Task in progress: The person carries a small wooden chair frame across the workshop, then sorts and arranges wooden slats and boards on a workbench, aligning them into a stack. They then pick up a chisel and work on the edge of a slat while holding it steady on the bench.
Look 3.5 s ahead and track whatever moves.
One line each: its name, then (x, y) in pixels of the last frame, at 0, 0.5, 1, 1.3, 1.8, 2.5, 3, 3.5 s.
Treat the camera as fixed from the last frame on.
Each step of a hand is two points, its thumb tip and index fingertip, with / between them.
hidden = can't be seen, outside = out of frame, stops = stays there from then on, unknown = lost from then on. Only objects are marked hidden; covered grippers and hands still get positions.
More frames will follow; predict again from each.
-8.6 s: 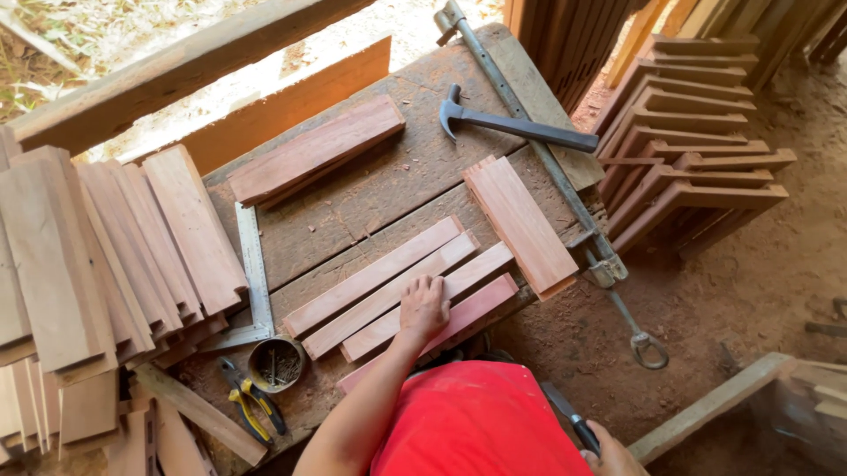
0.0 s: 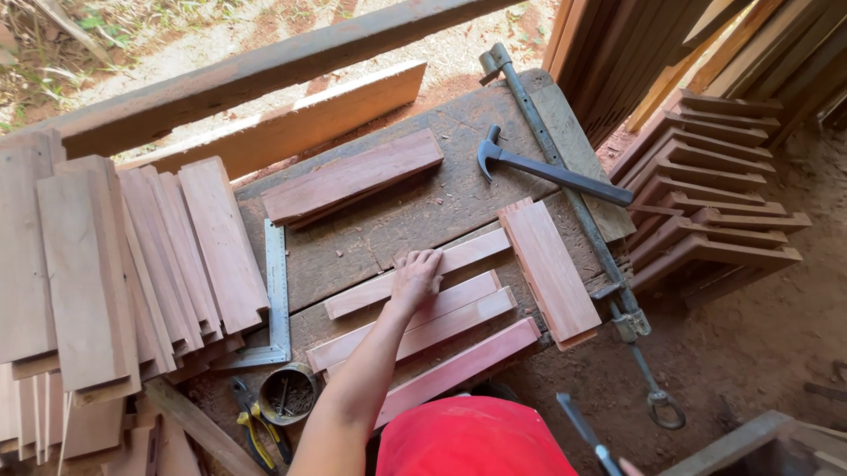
chisel with black handle: hidden (583, 407) (588, 412) (583, 424) (565, 346) (543, 227) stops
pale narrow wooden slat: (417, 272) (421, 271) (419, 274) (417, 277) (418, 277) (424, 277) (422, 272) (399, 280)
left hand: (440, 281)/(441, 251) (438, 281)/(429, 250) (428, 284)/(426, 257) (427, 287)/(423, 261) (431, 285)/(423, 260) (437, 288)/(428, 262) (433, 286)/(428, 259) (409, 291)/(402, 266)

